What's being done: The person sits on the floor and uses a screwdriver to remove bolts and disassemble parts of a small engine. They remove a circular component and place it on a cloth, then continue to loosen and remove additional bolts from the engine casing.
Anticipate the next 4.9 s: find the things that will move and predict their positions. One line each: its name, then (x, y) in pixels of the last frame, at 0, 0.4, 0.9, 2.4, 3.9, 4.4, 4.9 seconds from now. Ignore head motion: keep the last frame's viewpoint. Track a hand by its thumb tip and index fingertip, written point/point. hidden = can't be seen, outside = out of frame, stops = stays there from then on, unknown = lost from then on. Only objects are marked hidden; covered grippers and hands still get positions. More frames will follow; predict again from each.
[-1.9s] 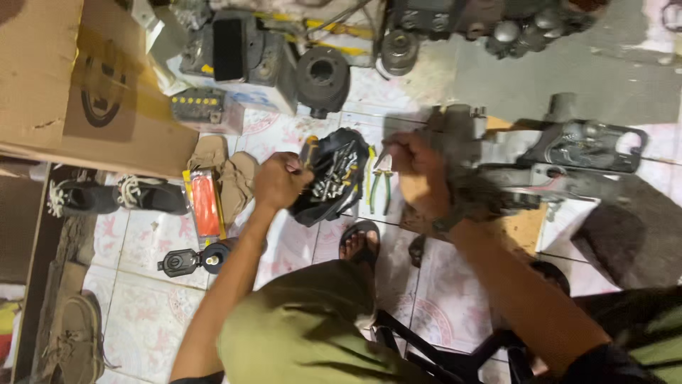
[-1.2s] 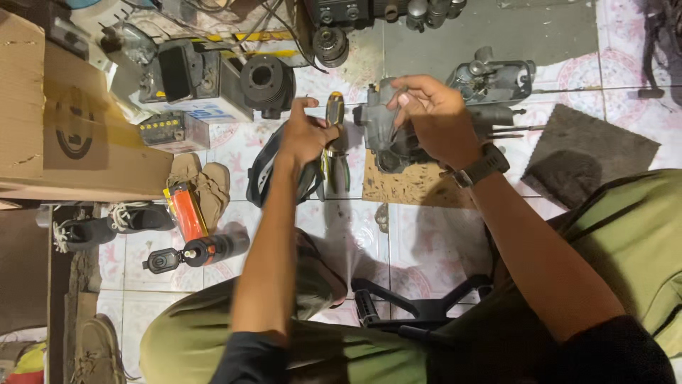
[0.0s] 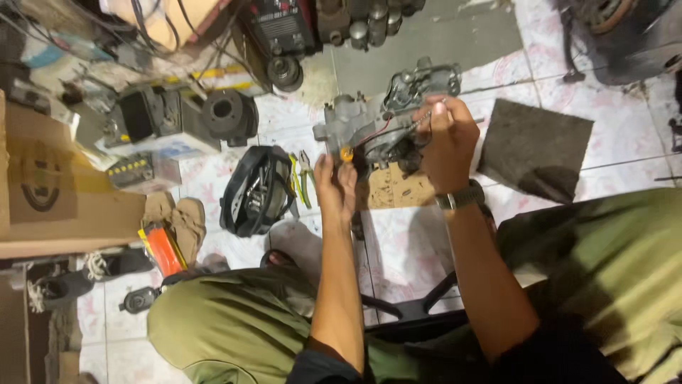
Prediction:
screwdriver with black and yellow handle: (343, 160) (340, 159) (350, 163) (365, 204) (362, 193) (366, 211) (359, 220)
detachable metal screwdriver shaft: (403, 135) (395, 149) (413, 167) (430, 194) (396, 175) hidden hidden
left hand: (327, 157)/(324, 154) (326, 158)/(324, 159) (336, 159)/(336, 166) (350, 206)/(351, 205) (346, 201)/(335, 204) (352, 218)/(346, 228) (348, 223)/(334, 232)
right hand: (441, 104)/(427, 103) (442, 117)/(429, 113) (471, 145)/(456, 136) (473, 169)/(465, 162) (440, 152)/(423, 152) (413, 184)/(407, 185) (412, 191)/(403, 196)

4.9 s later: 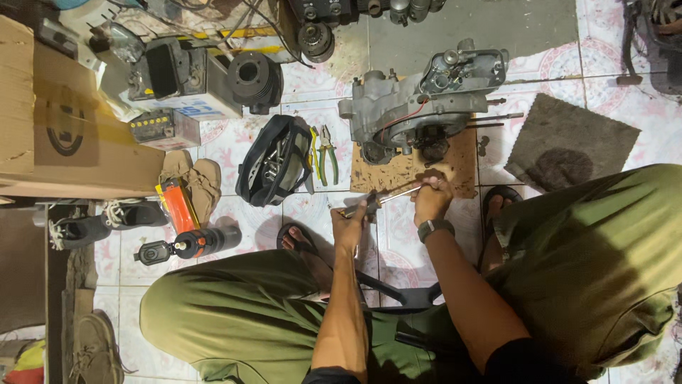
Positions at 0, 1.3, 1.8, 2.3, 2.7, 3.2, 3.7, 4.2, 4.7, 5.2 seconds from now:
screwdriver with black and yellow handle: (375, 201) (436, 203) (428, 201) (424, 200) (426, 204) (407, 187) (398, 188) (393, 202) (407, 188) (407, 180)
left hand: (364, 203)/(348, 210) (435, 208)/(437, 203) (432, 207)/(431, 204) (417, 206)/(424, 207) (429, 208)/(426, 204) (401, 171)/(403, 168) (367, 155)/(374, 158) (371, 167)/(375, 167) (405, 160)/(402, 150) (404, 153)/(400, 141)
right hand: (434, 178)/(424, 182) (482, 159)/(465, 156) (470, 155)/(456, 158) (438, 162)/(422, 167) (436, 168)/(428, 179) (406, 204)/(409, 204) (405, 203)/(411, 204) (400, 214)/(403, 221) (409, 202)/(404, 215) (408, 192)/(400, 202)

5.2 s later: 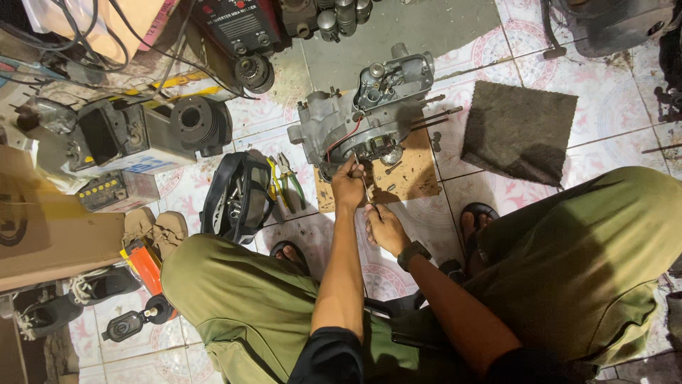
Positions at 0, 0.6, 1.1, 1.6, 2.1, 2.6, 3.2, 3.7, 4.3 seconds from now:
left hand: (359, 167)/(354, 157) (360, 167)/(354, 155) (329, 168)/(321, 167) (325, 161)/(321, 151) (325, 163)/(323, 151) (326, 163)/(323, 151) (367, 174)/(363, 176) stops

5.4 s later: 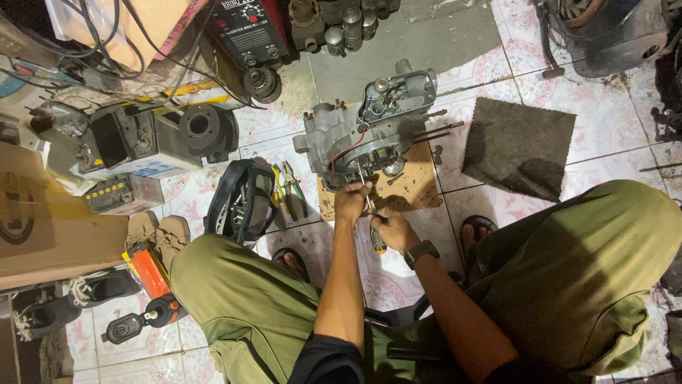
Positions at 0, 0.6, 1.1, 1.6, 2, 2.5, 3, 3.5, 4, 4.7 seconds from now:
right hand: (370, 218)/(372, 217) (369, 215)/(372, 214) (368, 216)/(374, 213) (371, 212)/(372, 211) (371, 209)/(370, 206) (365, 214)/(370, 206) (372, 206)/(367, 214) (370, 202)/(366, 209) stops

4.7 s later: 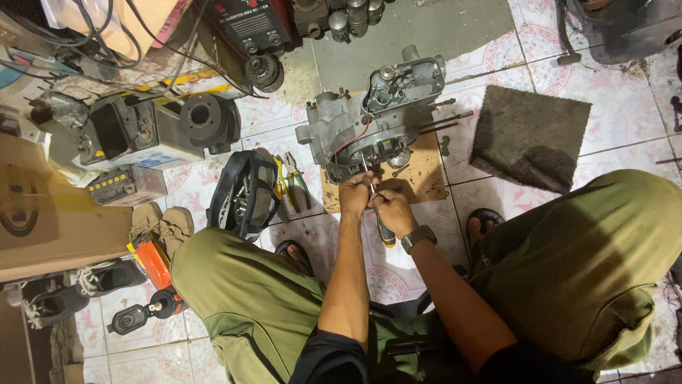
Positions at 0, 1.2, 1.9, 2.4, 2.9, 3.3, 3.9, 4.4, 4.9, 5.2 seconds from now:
screwdriver with black and yellow handle: (378, 207) (376, 208) (373, 207) (373, 206) (373, 210) (385, 207) (454, 187) (531, 155) (555, 152) (544, 146)
left hand: (371, 173)/(372, 175) (365, 172)/(372, 175) (361, 164)/(365, 165) (361, 152)/(361, 154) (363, 157)/(364, 160) (357, 171)/(360, 173) (446, 175)/(438, 178) (473, 182)/(474, 168) (488, 181)/(487, 163) (481, 197)/(485, 182)
right hand: (372, 198)/(368, 200) (374, 197)/(370, 200) (369, 197)/(367, 196) (371, 195)/(368, 195) (370, 199)/(368, 199) (383, 208)/(382, 212) (443, 174)/(440, 171) (518, 144)/(518, 159) (545, 140)/(540, 149) (532, 140)/(529, 148)

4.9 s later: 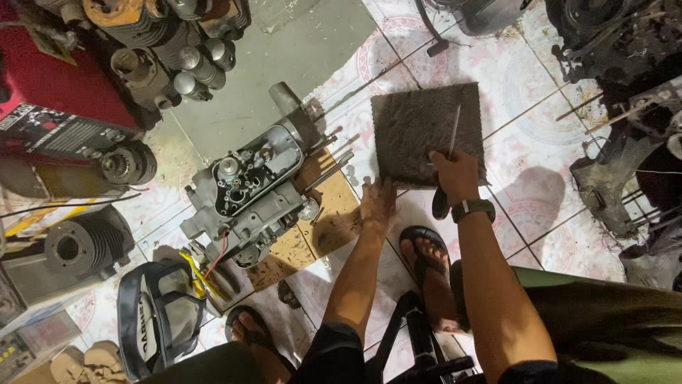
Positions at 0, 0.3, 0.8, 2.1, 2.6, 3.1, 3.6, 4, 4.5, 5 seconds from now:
screwdriver with black and yellow handle: (448, 162) (435, 158) (398, 145) (350, 249) (321, 274) (316, 260) (316, 255) (314, 274) (313, 275) (312, 264)
dark square cloth: (428, 137) (424, 144) (424, 151) (422, 164) stops
left hand: (399, 206)/(393, 185) (398, 224)/(397, 206) (404, 236)/(405, 218) (314, 248)/(321, 246) (300, 246)/(304, 238) (294, 234)/(295, 224) (291, 229)/(292, 220) (290, 235)/(291, 231) (271, 241)/(291, 249) (263, 239)/(272, 245)
right hand: (433, 155)/(434, 161) (422, 155)/(422, 163) (388, 141)/(391, 150) (340, 249)/(339, 245) (316, 267)/(313, 277) (308, 253)/(304, 257) (306, 249)/(303, 249) (291, 265)/(294, 271) (303, 265)/(306, 285) (307, 266)/(310, 278)

